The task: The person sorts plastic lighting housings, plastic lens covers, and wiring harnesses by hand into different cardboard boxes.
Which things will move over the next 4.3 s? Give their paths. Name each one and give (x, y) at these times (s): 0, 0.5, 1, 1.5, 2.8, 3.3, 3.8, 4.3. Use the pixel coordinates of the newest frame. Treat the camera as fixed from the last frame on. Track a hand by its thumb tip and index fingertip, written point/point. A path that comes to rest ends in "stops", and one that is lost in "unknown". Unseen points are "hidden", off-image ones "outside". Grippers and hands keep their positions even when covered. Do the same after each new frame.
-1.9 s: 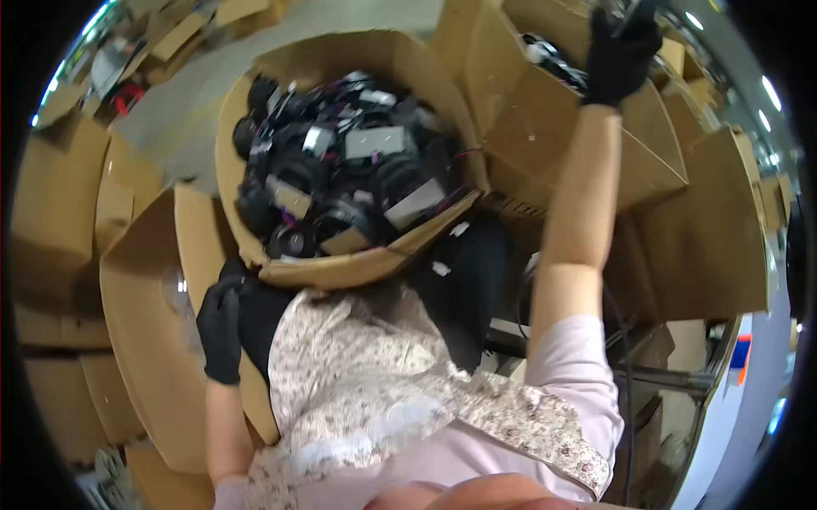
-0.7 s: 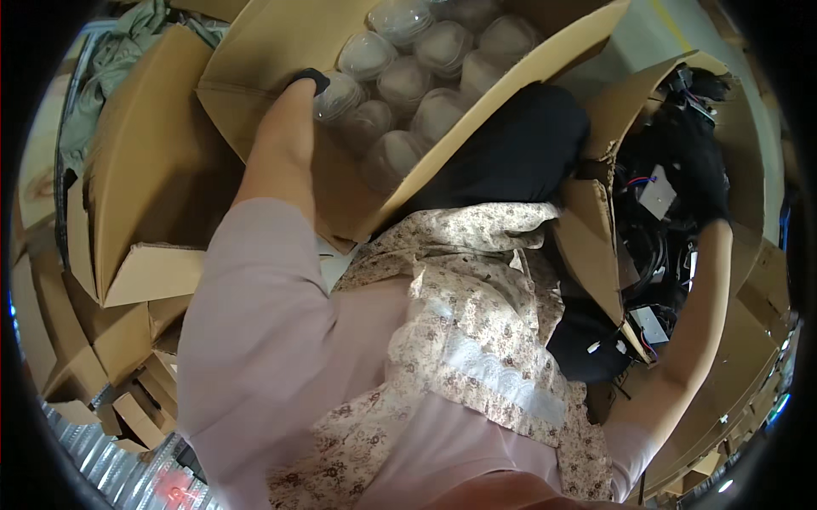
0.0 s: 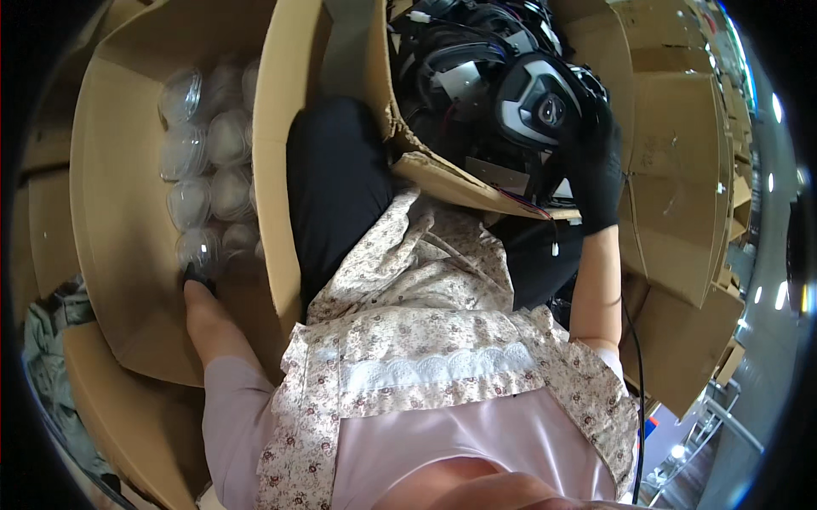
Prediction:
black lamp housing with white trim: (539, 105) (568, 133) (607, 159) (400, 254) (363, 259) (365, 262) (375, 264) (366, 262)
clear plastic lens cover: (199, 251) (203, 199) (143, 188) (377, 244) (372, 260) (377, 265) (386, 271) (371, 268)
left hand: (216, 267)/(214, 252) (201, 184)/(190, 189) (96, 212)/(108, 189) (297, 203)/(325, 213) (319, 236)/(309, 215) (324, 234)/(307, 231) (341, 238)/(332, 229) (354, 220)/(358, 196)
right hand: (565, 123)/(586, 91) (566, 119)/(545, 95) (644, 147)/(634, 112) (445, 244)/(424, 241) (422, 256)/(405, 267) (421, 257)/(402, 264) (394, 285)/(383, 266) (389, 287)/(387, 265)

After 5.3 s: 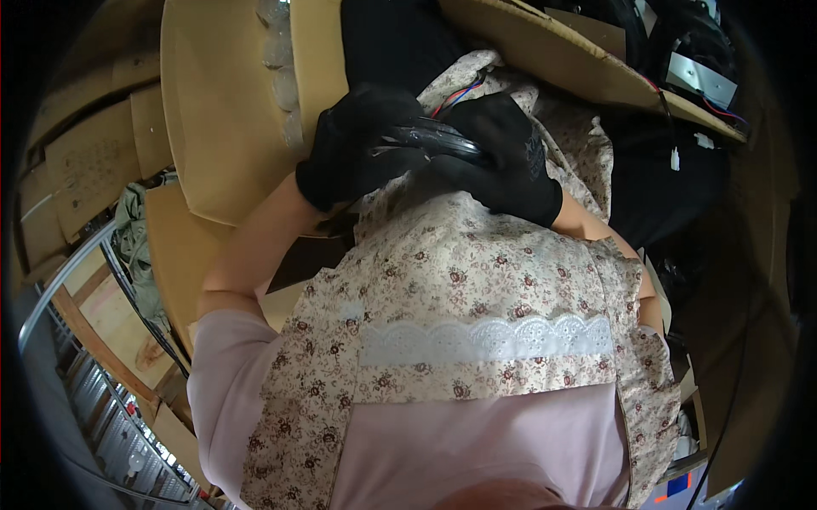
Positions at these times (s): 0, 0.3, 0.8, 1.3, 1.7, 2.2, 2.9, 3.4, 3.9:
black lamp housing with white trim: (428, 135) (428, 118) (447, 83) (442, 71) (506, 53) hidden hidden hidden hidden
clear plastic lens cover: (425, 148) (425, 128) (438, 95) (439, 98) (491, 51) hidden hidden hidden hidden
black lamp housing with white trim: hidden hidden hidden hidden hidden hidden (702, 62) outside outside
left hand: (414, 156)/(419, 110) (413, 137)/(417, 101) (416, 104)/(369, 29) (410, 115)/(403, 33) (466, 61)/outside outside (245, 59)/(252, 53) (277, 130)/(275, 130) (340, 140)/(334, 129)
right hand: (442, 161)/(448, 119) (440, 142)/(443, 97) (459, 150)/(485, 59) (484, 165)/(514, 36) (504, 93)/(554, 9) unknown

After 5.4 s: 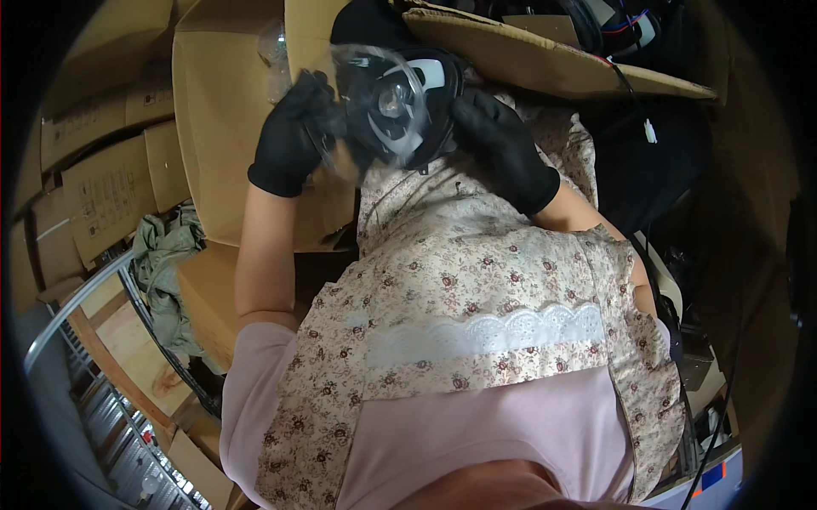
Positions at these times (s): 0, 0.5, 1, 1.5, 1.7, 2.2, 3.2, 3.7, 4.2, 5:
black lamp housing with white trim: (402, 105) (397, 108) (389, 118) (384, 125) (390, 114) (389, 122) (402, 119) (393, 127) (392, 133) (399, 135)
clear plastic lens cover: (364, 111) (387, 105) (386, 117) (377, 124) (368, 111) (381, 121) (396, 119) (386, 126) (384, 132) (396, 139)
left hand: (295, 77)/(322, 78) (334, 60)/(359, 74) (354, 111)/(341, 87) (342, 110)/(337, 97) (338, 98)/(333, 82) (355, 111)/(346, 102) (362, 124)/(341, 93) (352, 113)/(357, 109) (344, 108)/(359, 108) (372, 90)/(377, 70)
right hand: (465, 98)/(441, 105) (458, 112)/(434, 120) (441, 131)/(430, 136) (438, 143)/(424, 145) (440, 143)/(418, 128) (436, 156)/(425, 144) (439, 133)/(438, 118) (457, 113)/(432, 113) (453, 120)/(427, 126) (422, 148)/(433, 140)

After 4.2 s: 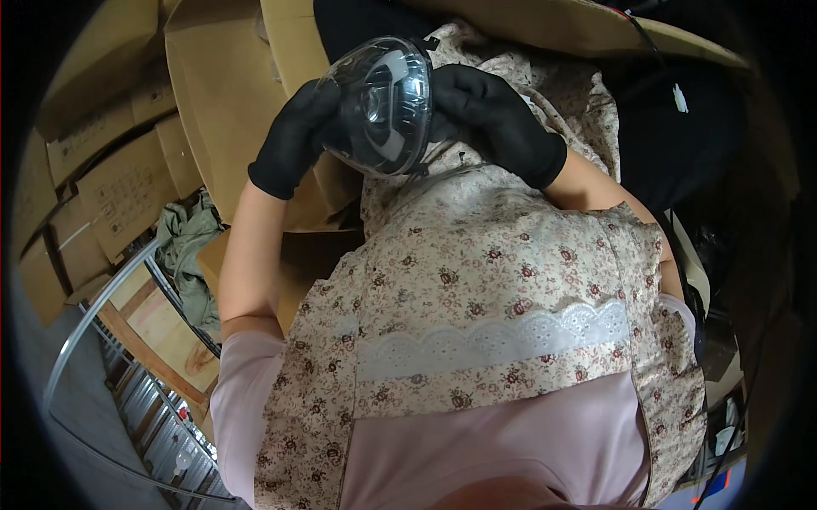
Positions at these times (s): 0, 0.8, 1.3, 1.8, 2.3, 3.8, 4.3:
black lamp housing with white trim: (383, 106) (391, 107) (390, 91) (418, 137) (382, 96) outside hidden
clear plastic lens cover: (374, 106) (388, 112) (391, 96) (419, 154) (378, 102) outside hidden
left hand: (329, 85)/(350, 82) (356, 63)/(359, 41) (342, 38)/(358, 32) (397, 150)/(397, 103) (343, 85)/(351, 65) outside (218, 14)/outside
right hand: (445, 86)/(418, 94) (417, 119)/(431, 109) (396, 84)/(410, 68) (424, 146)/(438, 113) (416, 90)/(430, 21) (480, 1)/outside unknown

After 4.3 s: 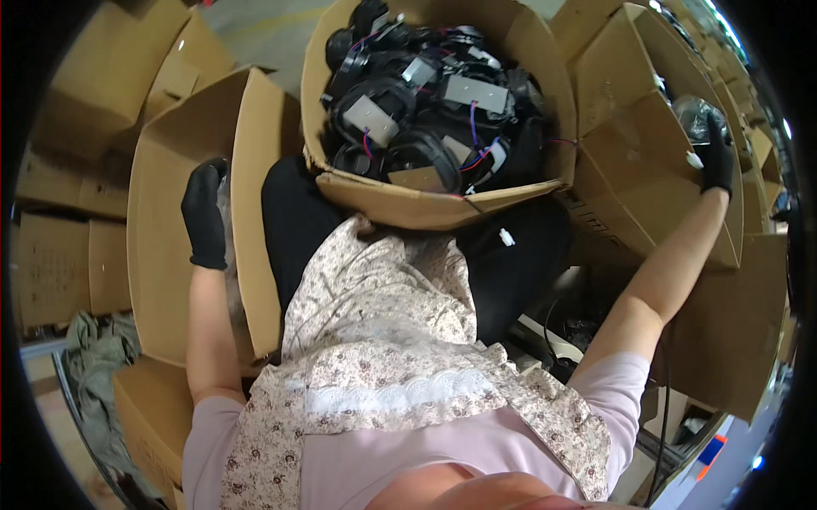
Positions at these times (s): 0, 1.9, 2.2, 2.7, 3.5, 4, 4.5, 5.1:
black lamp housing with white trim: hidden (311, 175) (299, 284) (304, 284) (311, 281) (310, 285) (318, 272) (312, 302)
clear plastic lens cover: hidden (214, 276) (171, 218) (294, 284) (309, 282) (308, 289) (316, 280) (311, 310)
left hand: (208, 172)/(221, 162) (216, 301)/(212, 296) (137, 230)/(142, 226) (259, 260)/(267, 267) (287, 264)/(268, 246) (297, 261)/(294, 252) (314, 267)/(297, 226) (314, 319)/(302, 287)
right hand: (707, 123)/(715, 120) (362, 162)/(359, 133) (342, 264)/(332, 265) (343, 266)/(325, 270) (327, 287)/(338, 282) (324, 293)/(330, 278) (330, 300)/(328, 264) (324, 317)/(322, 291)

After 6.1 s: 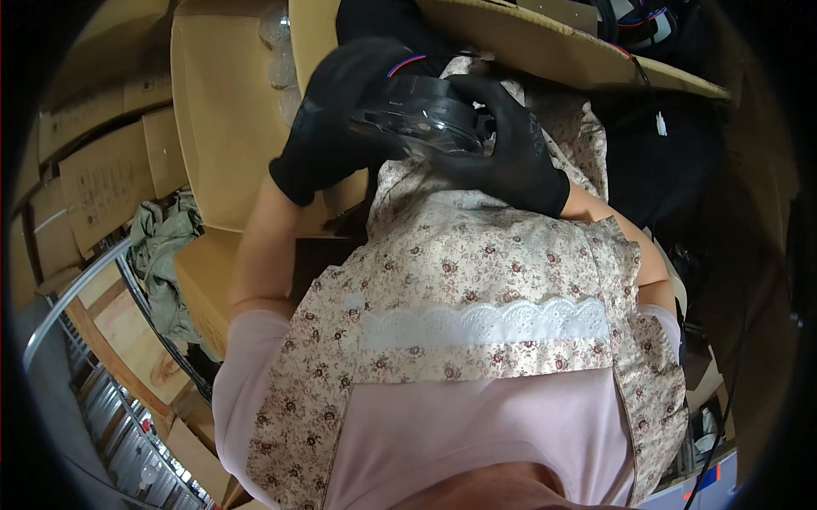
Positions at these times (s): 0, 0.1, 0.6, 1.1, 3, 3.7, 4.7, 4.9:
black lamp housing with white trim: (421, 108) (426, 106) outside hidden hidden hidden hidden hidden
clear plastic lens cover: (416, 131) (421, 125) outside hidden hidden hidden hidden hidden
black lamp housing with white trim: hidden hidden hidden hidden hidden (429, 80) (422, 111) (416, 110)
clear plastic lens cover: hidden hidden hidden hidden (323, 139) (210, 70) (394, 138) (365, 117)
left hand: (398, 117)/(375, 40) (406, 146)/(406, 69) (366, 30)/outside (436, 45)/(438, 13) (369, 134)/(366, 125) (144, 120)/(164, 115) (345, 93)/(358, 102) (315, 89)/(332, 94)

